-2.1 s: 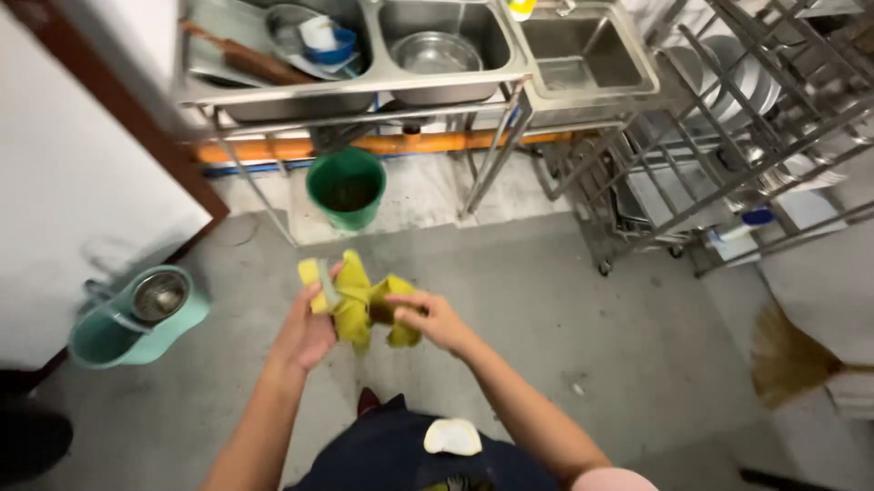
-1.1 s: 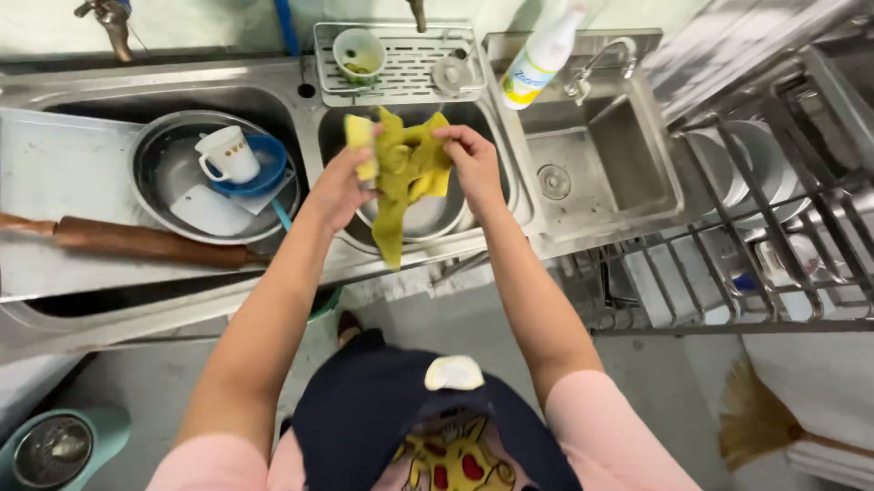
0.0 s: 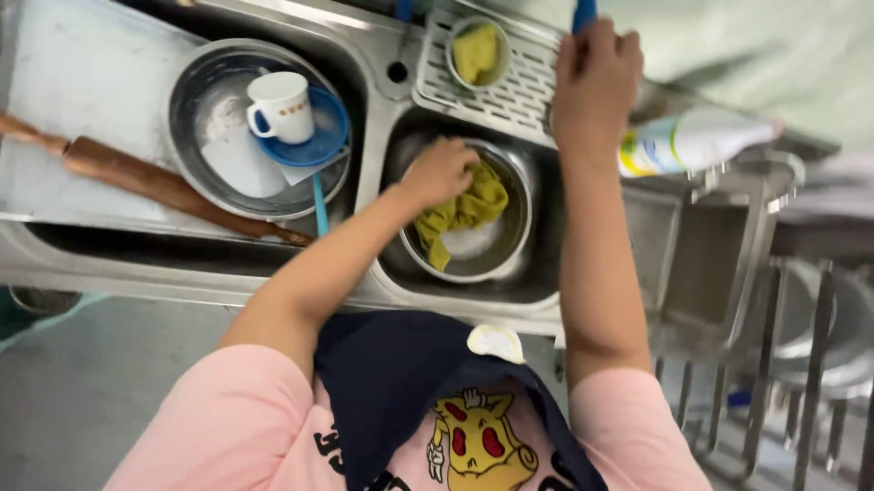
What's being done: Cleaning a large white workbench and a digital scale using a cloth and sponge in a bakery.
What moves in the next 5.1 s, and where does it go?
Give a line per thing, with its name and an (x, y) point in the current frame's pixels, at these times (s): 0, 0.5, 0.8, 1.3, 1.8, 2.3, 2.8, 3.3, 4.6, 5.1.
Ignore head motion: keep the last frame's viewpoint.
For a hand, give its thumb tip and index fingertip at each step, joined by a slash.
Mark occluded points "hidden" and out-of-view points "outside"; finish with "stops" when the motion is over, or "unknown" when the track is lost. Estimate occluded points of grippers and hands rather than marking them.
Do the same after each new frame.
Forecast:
yellow cloth: (479, 195) (487, 193) (495, 192) (531, 167) (548, 158) (507, 148) (560, 164) (608, 140) (522, 148) (588, 128)
left hand: (469, 174)/(473, 158) (460, 192)/(466, 170) (470, 219)/(479, 191) (522, 150)/(513, 142) (532, 126)/(521, 118) (504, 97)/(493, 100) (521, 141)/(526, 119) (501, 137)/(505, 126) (504, 151)/(516, 140) (519, 143)/(524, 126)
right hand: (570, 38)/(587, 36) (614, 67)/(604, 34) (612, 69)/(593, 68) (598, 65)/(614, 27) (602, 80)/(605, 48) (531, 142)/(530, 125) (545, 117)/(535, 116) (647, 115)/(638, 111) (565, 83)/(560, 90) (649, 115)/(638, 132)

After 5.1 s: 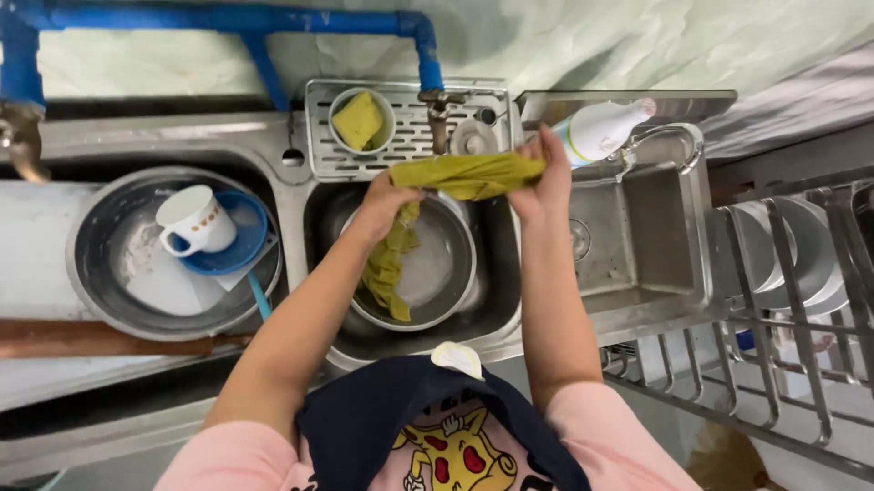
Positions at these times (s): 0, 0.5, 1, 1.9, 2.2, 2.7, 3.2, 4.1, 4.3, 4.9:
yellow cloth: (464, 173) (436, 191) (424, 169) (450, 186) (442, 206) (444, 201) (424, 184) (403, 204) (385, 239) outside
left hand: (426, 191)/(427, 173) (430, 152)/(432, 145) (451, 148)/(449, 146) (396, 196)/(390, 179) (374, 189)/(365, 181) (361, 191)/(348, 176) (388, 198)/(397, 157) (405, 215)/(402, 195) (404, 247)/(402, 236) outside
right hand: (534, 130)/(532, 148) (461, 164)/(411, 164) (397, 196)/(395, 189) (440, 200)/(437, 187) (435, 225)/(426, 213) (439, 215)/(424, 207) (426, 194)/(411, 195) (405, 197)/(406, 185) (386, 221)/(387, 215) (390, 266)/(376, 244)

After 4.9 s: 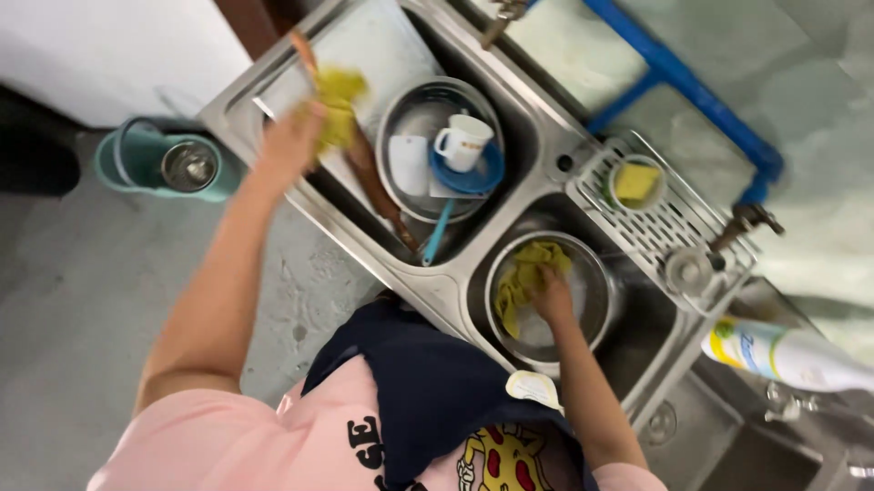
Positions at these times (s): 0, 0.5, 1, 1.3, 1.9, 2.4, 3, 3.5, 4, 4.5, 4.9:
yellow cloth: (526, 280) (565, 280) (609, 265) (658, 250) (658, 302) (630, 269) (625, 263) (574, 260) (291, 172) (272, 192) (271, 185)
yellow cloth: (336, 104) (230, 99) (221, 122) stops
empty steel mixing bowl: (550, 300) (550, 300) (550, 300) (550, 300) (550, 300) (550, 300) (550, 300) (550, 300) (537, 297) (593, 320) (630, 319)
left hand: (321, 115)/(324, 111) (267, 125)/(234, 86) (481, 174)/(484, 166) (618, 264)/(638, 221) (647, 283)/(673, 264) (666, 254)/(671, 244) (677, 270)/(663, 267) (603, 222)/(597, 227) (316, 113)/(284, 97) (254, 152)/(255, 144) (261, 158)/(253, 144)
right hand: (533, 285)/(541, 261) (600, 266)/(600, 267) (673, 214)/(657, 229) (720, 221)/(705, 233) (714, 347)/(688, 341) (666, 276)/(626, 248) (590, 255)/(592, 251) (559, 265)/(586, 254) (559, 346)/(575, 338) (633, 355)/(656, 342) (665, 388)/(698, 358)

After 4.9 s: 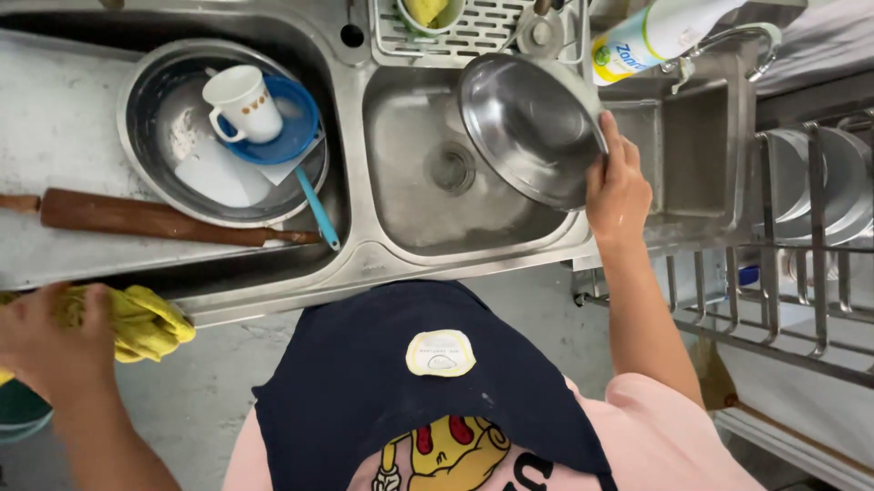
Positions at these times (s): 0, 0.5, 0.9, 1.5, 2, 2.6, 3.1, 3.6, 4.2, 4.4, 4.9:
yellow cloth: (137, 322) (132, 352) (152, 328) (147, 323) stops
empty steel mixing bowl: (533, 131) (492, 125) (453, 119) (459, 104) (442, 112) (453, 112) (465, 83) (468, 97) (481, 77) (480, 73) (495, 136)
left hand: (95, 312)/(69, 311) (93, 330)/(80, 320) (115, 289)/(120, 280) (162, 229)/(145, 221) (391, 155)/(367, 100) (399, 150)/(370, 68) (406, 138)/(378, 51) (406, 142)/(388, 63) (405, 141)/(394, 68) (403, 141)/(392, 67) (425, 174)/(406, 161)
right hand: (600, 162)/(606, 116) (552, 176)/(550, 174) (503, 165)/(500, 157) (517, 137)/(517, 127) (507, 108)/(520, 78) (475, 131)/(465, 102) (490, 117)/(483, 83) (505, 123)/(497, 88) (461, 207)/(446, 155) (487, 182)/(465, 141) (564, 121)/(565, 121)

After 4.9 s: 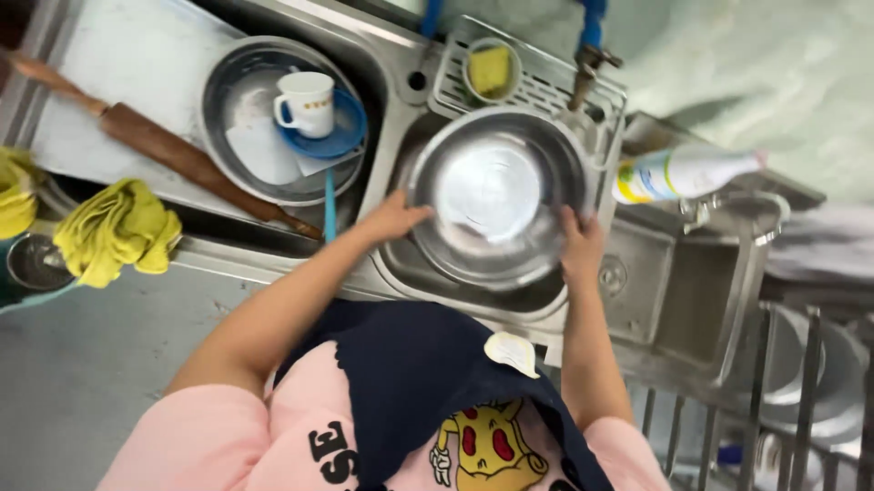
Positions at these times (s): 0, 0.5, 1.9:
empty steel mixing bowl: (500, 198) (528, 205) (480, 214)
white patterned mug: (306, 104) (306, 104) (384, 92)
left hand: (428, 208)/(418, 194) (325, 117)/(320, 115) (396, 118)/(373, 112)
right hand: (565, 209)/(567, 209) (571, 258)/(557, 239) (541, 157)/(536, 148)

